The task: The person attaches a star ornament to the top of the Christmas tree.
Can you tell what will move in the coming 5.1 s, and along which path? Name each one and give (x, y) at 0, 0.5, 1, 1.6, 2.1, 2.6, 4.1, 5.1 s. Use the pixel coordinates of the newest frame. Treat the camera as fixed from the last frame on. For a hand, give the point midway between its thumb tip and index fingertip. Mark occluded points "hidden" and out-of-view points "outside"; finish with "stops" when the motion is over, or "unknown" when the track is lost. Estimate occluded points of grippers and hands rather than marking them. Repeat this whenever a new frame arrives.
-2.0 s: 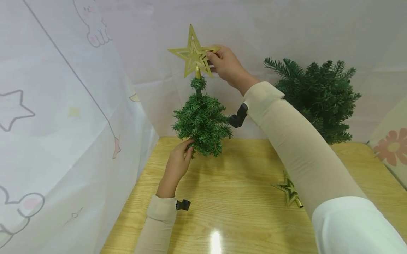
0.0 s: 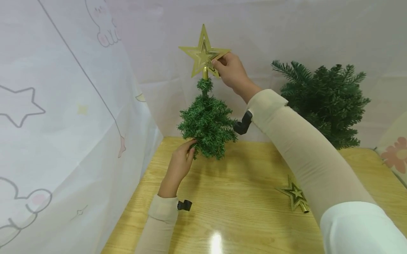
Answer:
left hand: (191, 145) (191, 144) (192, 140) (206, 137) (236, 140) (256, 142) (272, 136) (278, 138)
right hand: (206, 59) (210, 64) (230, 74) (252, 117) (263, 154) (282, 168) (301, 187) (298, 190)

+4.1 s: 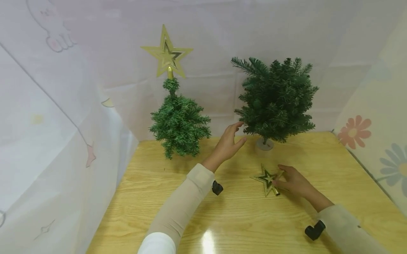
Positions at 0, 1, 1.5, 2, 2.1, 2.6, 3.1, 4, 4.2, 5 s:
gold star tree topper: (268, 180) (268, 180) (269, 181) (269, 180) (269, 180) (270, 182) (271, 185) (271, 190) (271, 189) (270, 181)
right hand: (271, 173) (268, 176) (268, 179) (268, 180) (268, 180) (267, 182) (267, 184) (270, 185) (270, 184) (272, 176)

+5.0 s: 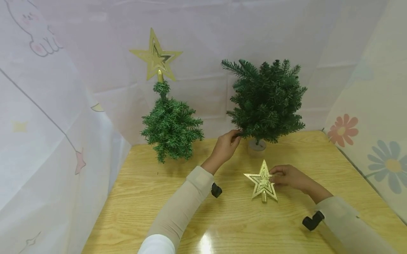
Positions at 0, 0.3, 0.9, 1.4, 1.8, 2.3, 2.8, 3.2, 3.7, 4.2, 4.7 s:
gold star tree topper: (263, 181) (264, 179) (264, 173) (264, 168) (264, 164) (265, 160) (265, 153) (263, 150) (262, 143) (261, 133) (264, 123)
right hand: (265, 177) (265, 174) (265, 170) (264, 166) (265, 162) (266, 158) (267, 152) (266, 149) (266, 142) (264, 131) (267, 122)

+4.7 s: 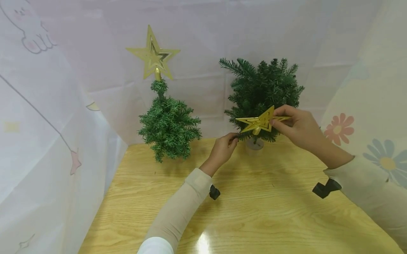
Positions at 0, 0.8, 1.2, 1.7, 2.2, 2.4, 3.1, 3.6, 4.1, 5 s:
gold star tree topper: (262, 122) (262, 111) (265, 104) (269, 97) (271, 88) (271, 84) (274, 71) (273, 64) (270, 56) (272, 42)
right hand: (265, 121) (267, 110) (270, 103) (273, 96) (276, 88) (278, 84) (280, 70) (281, 64) (278, 55) (280, 41)

